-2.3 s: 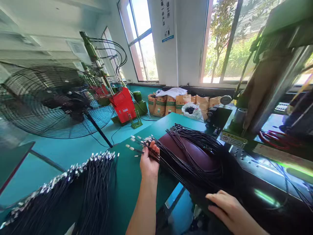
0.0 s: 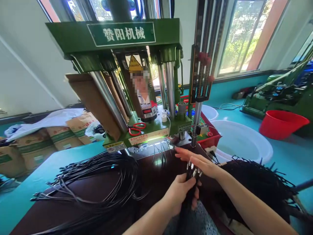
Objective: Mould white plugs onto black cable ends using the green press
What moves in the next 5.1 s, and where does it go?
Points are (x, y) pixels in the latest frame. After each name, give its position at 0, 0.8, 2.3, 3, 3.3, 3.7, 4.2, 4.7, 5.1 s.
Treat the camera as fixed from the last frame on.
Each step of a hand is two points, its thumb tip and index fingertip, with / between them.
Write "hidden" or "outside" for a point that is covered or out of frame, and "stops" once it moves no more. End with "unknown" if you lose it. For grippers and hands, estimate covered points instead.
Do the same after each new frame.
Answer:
bunch of black cables with metal connectors: (189, 191) (178, 178) hidden (182, 190) stops
slotted metal jig bar: (180, 149) (187, 152) (190, 161) (186, 162) (184, 163) (186, 162) (184, 164) (184, 164) (181, 166)
left hand: (198, 175)/(200, 182) (181, 162)/(182, 169) unknown
right hand: (189, 157)/(176, 152) (202, 161)/(196, 156) (198, 169)/(192, 163) (195, 172)/(189, 166) (193, 173)/(188, 166) (196, 172)/(190, 164) (194, 176)/(189, 166) (196, 174)/(189, 167) (193, 177)/(187, 168)

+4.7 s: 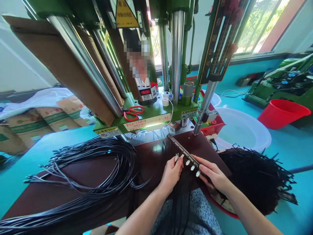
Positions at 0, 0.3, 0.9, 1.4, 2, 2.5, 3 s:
slotted metal jig bar: (186, 153) (183, 155) (184, 156) (183, 158) (189, 159) (191, 162) (191, 163)
left hand: (184, 156)/(182, 166) (183, 157)/(181, 167) (173, 156)/(174, 163) (179, 160)/(177, 164) (175, 158)/(178, 164) (178, 159)/(178, 167) (180, 158)/(179, 163)
right hand: (199, 165)/(191, 156) (196, 167)/(189, 157) (200, 166)/(190, 158) (198, 169)/(189, 160) (205, 170)/(195, 160) (208, 172)/(198, 163) (207, 173)/(197, 163)

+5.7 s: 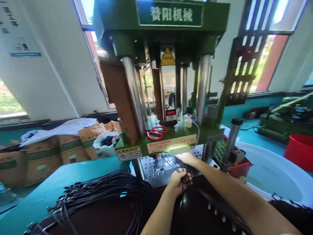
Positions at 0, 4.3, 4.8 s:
bunch of black cables with moulded plugs: (183, 178) (72, 207) (84, 193)
left hand: (187, 173)/(186, 170) (70, 206)/(77, 200) (80, 195)/(85, 190)

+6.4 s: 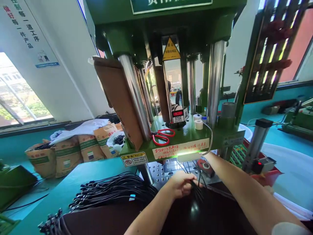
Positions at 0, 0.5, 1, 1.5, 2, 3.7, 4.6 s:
bunch of black cables with metal connectors: (194, 184) (188, 180) (192, 178) (191, 178) (192, 177) (193, 180) (195, 178)
left hand: (195, 177)/(197, 180) (188, 171)/(189, 174) (172, 166)/(171, 160) (170, 165)/(170, 160) (176, 161)/(175, 160) (179, 164)/(179, 157) (185, 162)/(182, 157)

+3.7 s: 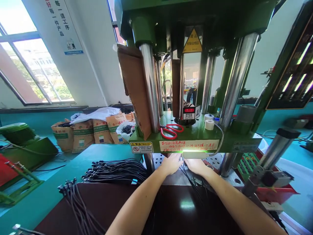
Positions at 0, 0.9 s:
right hand: (185, 158)/(184, 159) (192, 157)/(191, 159)

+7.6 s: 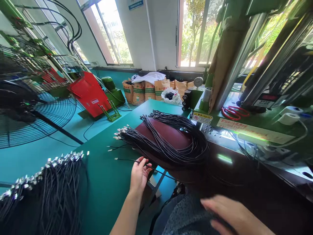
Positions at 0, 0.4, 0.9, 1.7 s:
few black cables with metal connectors: (145, 165) (143, 158) (129, 153) (130, 154)
left hand: (147, 159)/(144, 157) (148, 152)/(145, 155) (126, 145)/(129, 144) (129, 144)/(131, 144)
right hand: (203, 199)/(196, 187) (170, 160)/(167, 154) (158, 152)/(158, 151) (155, 139)/(156, 143)

